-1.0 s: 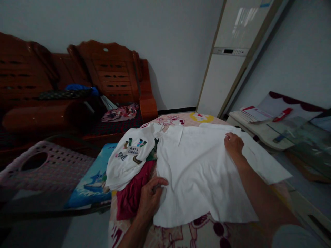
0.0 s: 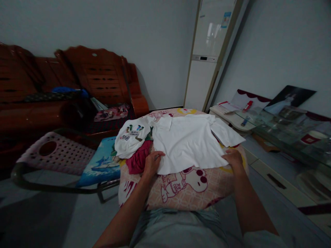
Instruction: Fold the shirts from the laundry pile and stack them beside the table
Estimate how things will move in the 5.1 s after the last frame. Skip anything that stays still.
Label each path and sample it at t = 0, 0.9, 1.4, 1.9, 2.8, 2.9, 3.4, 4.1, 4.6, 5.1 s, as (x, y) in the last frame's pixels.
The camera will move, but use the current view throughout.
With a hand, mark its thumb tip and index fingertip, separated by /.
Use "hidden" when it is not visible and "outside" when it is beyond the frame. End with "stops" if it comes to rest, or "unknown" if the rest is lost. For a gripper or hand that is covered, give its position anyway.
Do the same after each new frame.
plain white T-shirt: (187, 141) (192, 145) (192, 145) (191, 144) (194, 146) (194, 146) (194, 147) (203, 145) (201, 145) (203, 148)
left hand: (160, 157)/(164, 155) (154, 166)/(161, 163) (156, 166)/(160, 165) (186, 174)/(190, 171) (169, 140)/(172, 139) (163, 135)/(166, 136) (156, 123)/(159, 121) (177, 119)/(178, 113) (167, 134)/(170, 132) (170, 124)/(171, 120)
right hand: (224, 156)/(225, 154) (237, 156)/(237, 152) (238, 151)/(238, 149) unknown

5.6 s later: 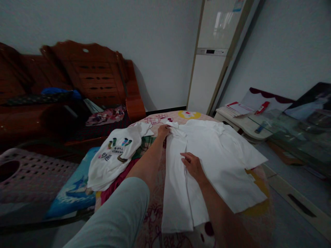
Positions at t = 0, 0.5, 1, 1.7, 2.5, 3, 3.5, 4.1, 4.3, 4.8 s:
left hand: (168, 130)/(170, 127) (162, 125)/(163, 121) (178, 136)/(176, 132) (176, 131)/(176, 130) (170, 158)/(172, 152) (170, 157)/(173, 151) (176, 166)/(180, 158) (189, 185)/(189, 165) (189, 186)/(188, 164) (188, 188)/(192, 168)
right hand: (182, 159)/(179, 154) (184, 160)/(179, 150) (181, 162)/(177, 152) (181, 164)/(180, 153) (184, 177)/(182, 163) (193, 201)/(188, 178) (199, 207)/(190, 181) (192, 158)/(190, 154) (183, 144)/(184, 141) (182, 140)/(182, 137)

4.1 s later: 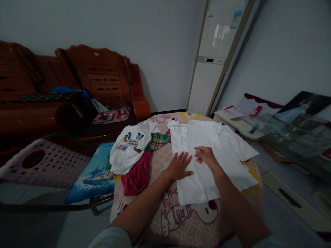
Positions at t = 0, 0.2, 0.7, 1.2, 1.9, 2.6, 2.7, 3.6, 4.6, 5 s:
plain white T-shirt: (208, 157) (208, 157) (207, 159) (205, 158) (204, 159) (203, 160) (204, 160) (199, 159) (195, 159) (194, 159)
right hand: (196, 151)/(194, 148) (187, 140)/(187, 138) (186, 136)/(186, 134) (228, 152)/(226, 148) (241, 162)/(240, 162) (241, 163)/(238, 163) (241, 162)/(239, 163) (212, 164)/(212, 166) (191, 136)/(189, 133) (211, 140)/(207, 138)

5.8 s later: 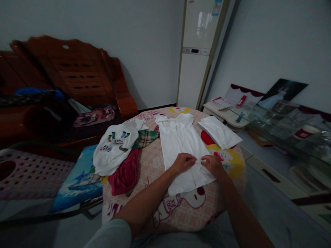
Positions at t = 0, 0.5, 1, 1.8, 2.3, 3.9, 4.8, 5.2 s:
plain white T-shirt: (185, 149) (184, 150) (184, 151) (185, 151) (181, 139) (176, 159) (173, 160) (172, 159)
left hand: (193, 160)/(195, 160) (189, 136)/(189, 132) unknown
right hand: (202, 162)/(201, 161) (204, 174)/(201, 171) (200, 173)/(200, 174) (211, 181)/(199, 172) (205, 146)/(200, 146) (181, 140)/(179, 142) (172, 133)/(171, 129) (168, 132)/(167, 130)

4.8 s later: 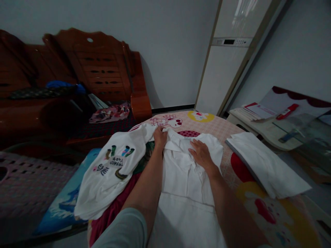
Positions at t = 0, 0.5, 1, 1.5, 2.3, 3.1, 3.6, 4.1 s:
plain white T-shirt: (187, 189) (187, 191) (188, 191) (187, 191) (188, 191) (187, 192) (191, 193) (195, 192)
left hand: (165, 133)/(166, 130) (161, 132)/(162, 129) (171, 140)/(174, 138) (178, 136)/(183, 134) (165, 132)/(165, 135) (167, 133)/(166, 132) (174, 130)/(176, 127) (193, 156)/(198, 154)
right hand: (190, 149)/(189, 143) (186, 150)/(184, 145) (182, 153)/(179, 153) (186, 157)/(185, 149) (190, 145)/(194, 152) (201, 152)/(202, 153) (210, 141)/(210, 141) (213, 157)/(219, 160)

